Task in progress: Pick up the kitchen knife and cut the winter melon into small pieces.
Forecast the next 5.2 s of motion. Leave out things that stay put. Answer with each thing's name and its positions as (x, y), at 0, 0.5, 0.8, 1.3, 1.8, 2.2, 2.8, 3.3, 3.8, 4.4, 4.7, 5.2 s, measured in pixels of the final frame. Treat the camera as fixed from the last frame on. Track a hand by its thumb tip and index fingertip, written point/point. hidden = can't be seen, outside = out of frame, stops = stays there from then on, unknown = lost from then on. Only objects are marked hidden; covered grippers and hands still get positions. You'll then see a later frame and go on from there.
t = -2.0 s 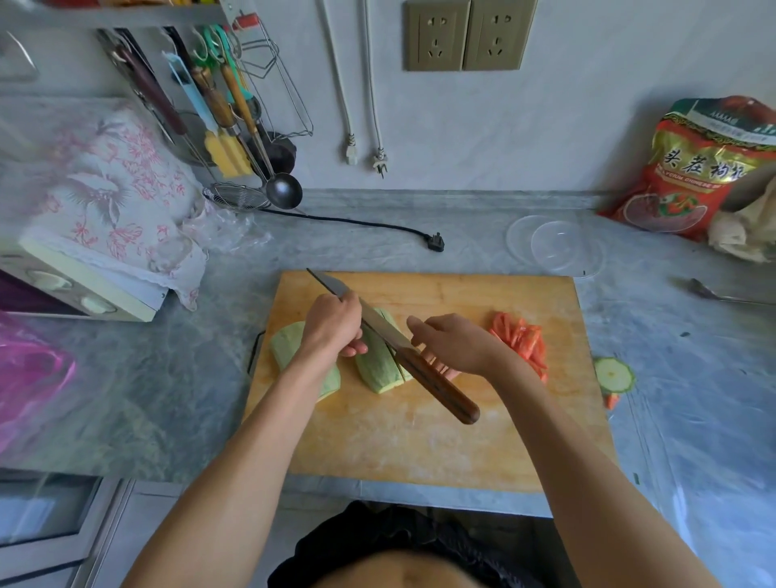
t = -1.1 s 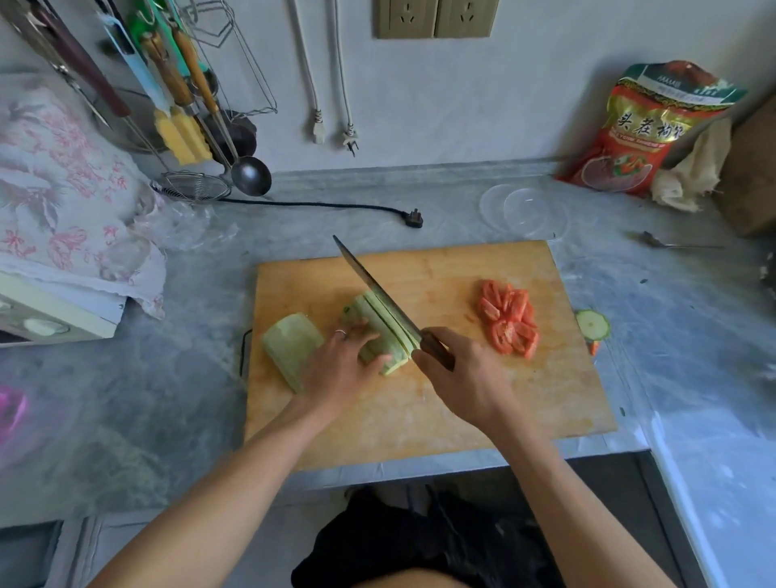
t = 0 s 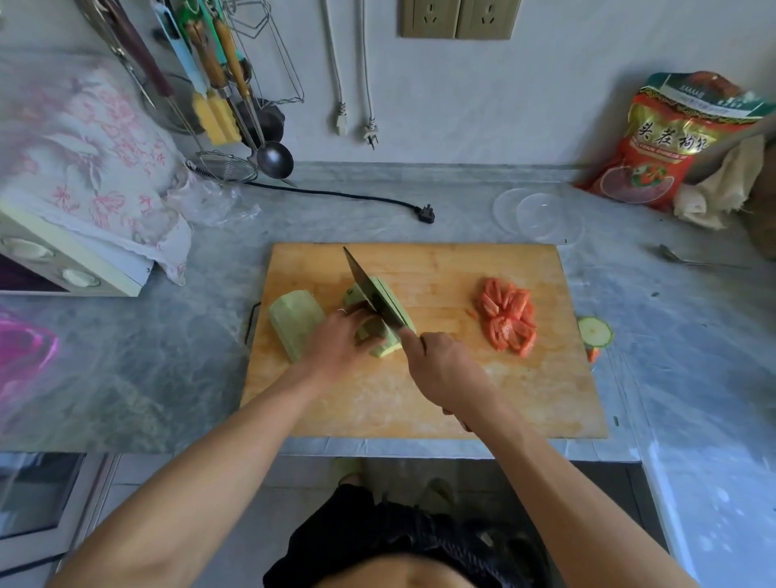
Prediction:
right hand: (410, 323)/(415, 358) (399, 330)/(419, 363) (397, 331)/(417, 362) (395, 331)/(411, 361) (394, 326)/(411, 361) (399, 318)/(414, 354) (397, 325)/(411, 360) (400, 328)/(417, 357) (399, 325)/(407, 343) (399, 332)/(410, 357) (396, 338)/(407, 359) (399, 342)/(410, 365)

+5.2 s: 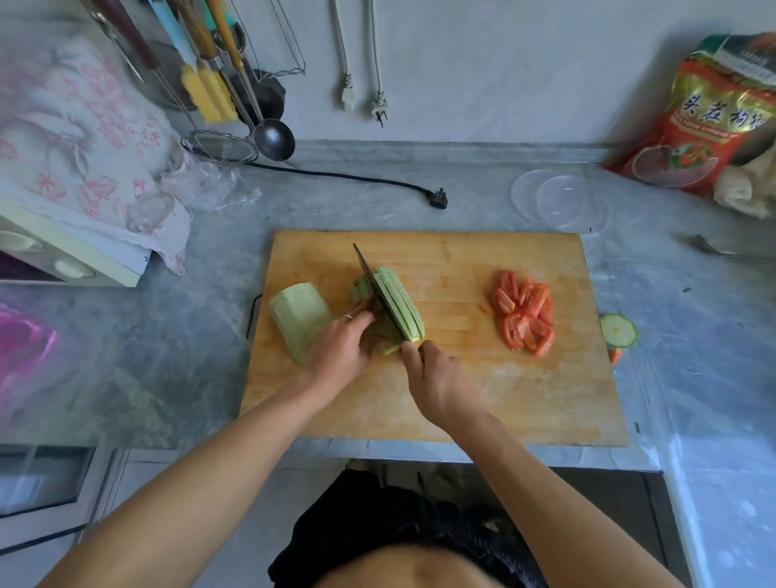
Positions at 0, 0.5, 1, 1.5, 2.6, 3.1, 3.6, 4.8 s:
kitchen cleaver with wooden handle: (389, 308) (396, 328) (398, 322) (389, 313) (379, 305) (379, 305) (378, 309) (387, 324)
left hand: (381, 337)/(377, 323) (373, 306)/(384, 315) (374, 292)/(403, 277) (365, 330)/(370, 312) (381, 337)/(383, 314) (386, 338)/(385, 320) (379, 342)/(382, 325) (366, 317)/(377, 288)

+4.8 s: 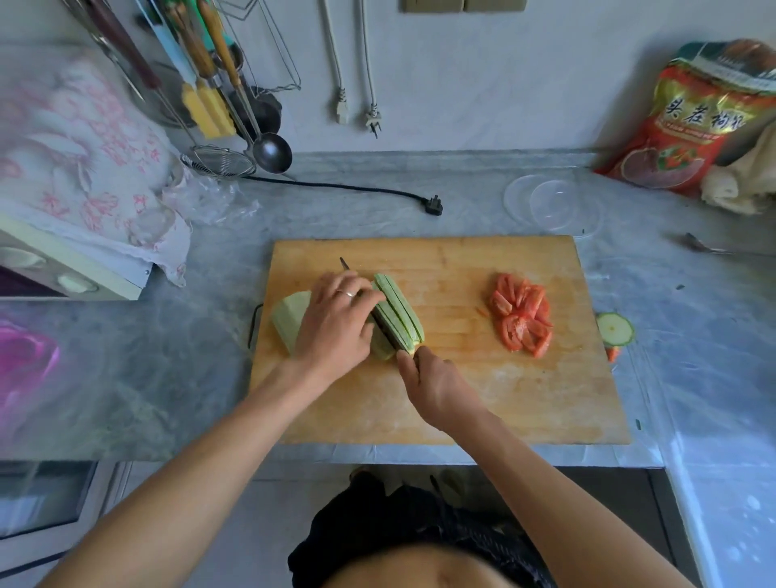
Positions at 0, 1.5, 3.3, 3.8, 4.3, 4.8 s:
kitchen cleaver with wooden handle: (386, 329) (377, 318) (371, 319) (378, 322) (369, 328) (410, 303)
left hand: (365, 323)/(375, 294) (360, 340)/(368, 318) (368, 358)/(373, 318) (371, 354)/(372, 318) (374, 352)/(372, 317) (361, 351)/(370, 318)
right hand: (401, 352)/(415, 375) (398, 338)/(414, 376) (380, 379)/(395, 368) (395, 346)/(407, 373) (385, 361)/(400, 387) (430, 329)/(436, 364)

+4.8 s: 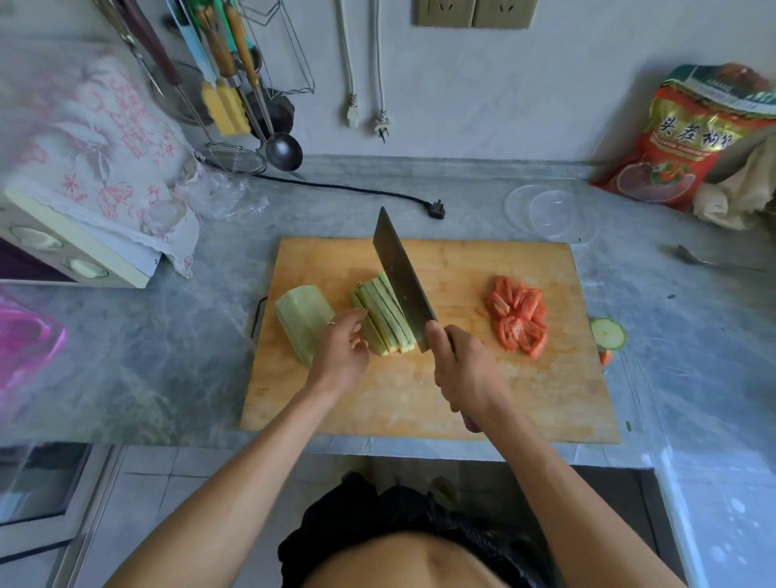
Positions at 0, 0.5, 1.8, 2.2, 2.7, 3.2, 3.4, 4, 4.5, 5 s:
kitchen cleaver with wooden handle: (412, 296) (434, 308) (427, 273) (425, 278) (428, 281) (425, 286) (425, 287) (416, 287) (381, 283) (369, 273)
pale green winter melon half: (384, 315) (395, 323) (383, 297) (383, 297) (383, 297) (383, 297) (383, 297) (383, 295) (353, 288) (346, 282)
pale green winter melon half: (304, 323) (304, 323) (304, 323) (313, 318) (314, 323) (340, 368) (332, 362) stops
left hand: (362, 344)/(372, 312) (364, 329)/(411, 302) (369, 299)/(340, 260) (346, 314)/(288, 284) (344, 329)/(291, 285) (308, 382)/(365, 346) (350, 347)/(362, 308) (386, 327)/(389, 276) (363, 311)/(351, 262) (360, 296)/(334, 256)
right hand: (431, 320)/(435, 356) (447, 336)/(450, 373) (438, 306)/(438, 341) (434, 307)/(435, 340) (439, 310)/(438, 342) (432, 313)/(434, 346) (436, 315)/(437, 347) (428, 316)/(431, 348) (396, 309)/(399, 341) (380, 299)/(389, 328)

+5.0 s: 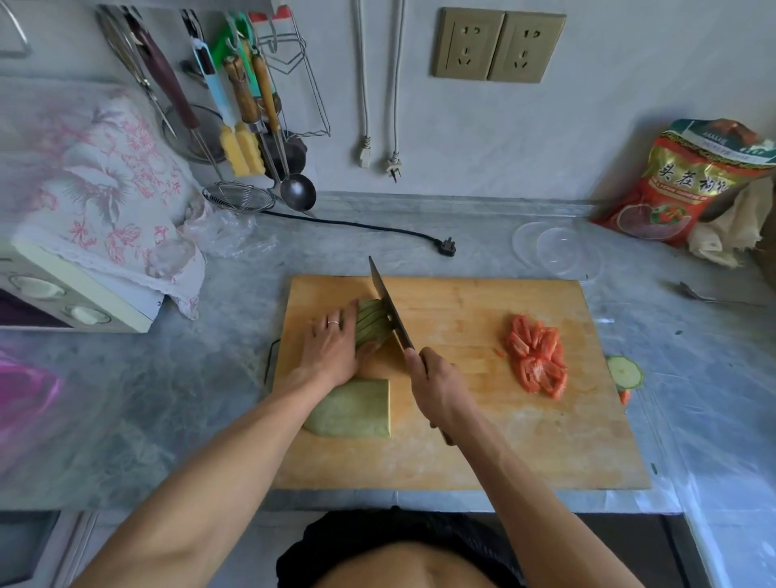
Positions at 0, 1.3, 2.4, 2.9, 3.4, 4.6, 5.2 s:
kitchen cleaver with wooden handle: (395, 319) (476, 362) (446, 387) (449, 378) (449, 377) (446, 381) (440, 382)
pale green winter melon half: (348, 409) (399, 382) (407, 377) (414, 379) stops
left hand: (379, 339)/(350, 297) (393, 393)/(406, 345) (424, 407)/(434, 378) unknown
right hand: (409, 346)/(417, 376) (499, 390)/(495, 424) (457, 424)/(467, 454) (479, 412)/(458, 454) (462, 420)/(467, 438) (456, 422)/(464, 450) (453, 424)/(454, 442)

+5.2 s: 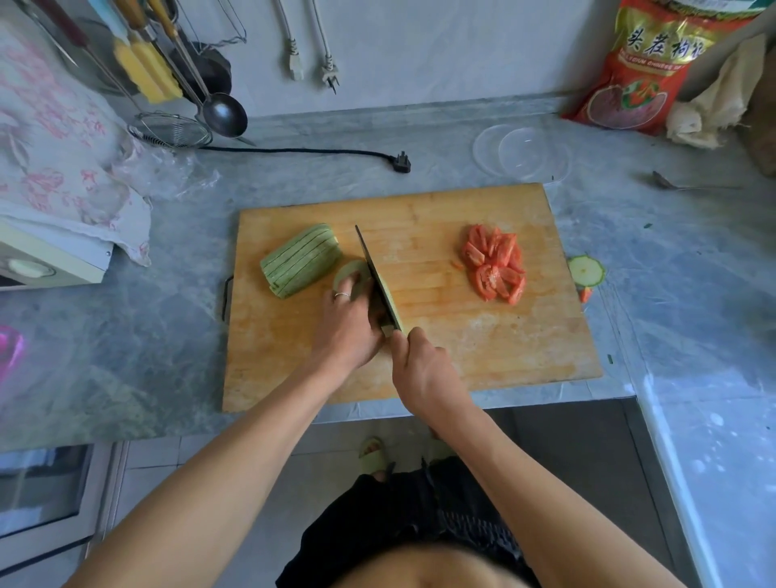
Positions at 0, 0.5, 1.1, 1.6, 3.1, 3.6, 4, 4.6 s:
kitchen cleaver with wooden handle: (382, 295) (379, 299) (384, 312) (395, 273) (367, 290) stops
pale green winter melon half: (364, 295) (368, 315) (365, 320) (366, 315) hidden hidden hidden (364, 307)
left hand: (383, 314)/(375, 284) (354, 310)/(379, 254) (370, 292)/(393, 301) (355, 281)/(357, 242) unknown
right hand: (395, 332)/(402, 351) (389, 321)/(402, 344) (390, 323)/(400, 348) (410, 299)/(413, 337) (390, 332)/(392, 345) (396, 320)/(396, 340) (392, 326)/(398, 345) (394, 322)/(401, 353)

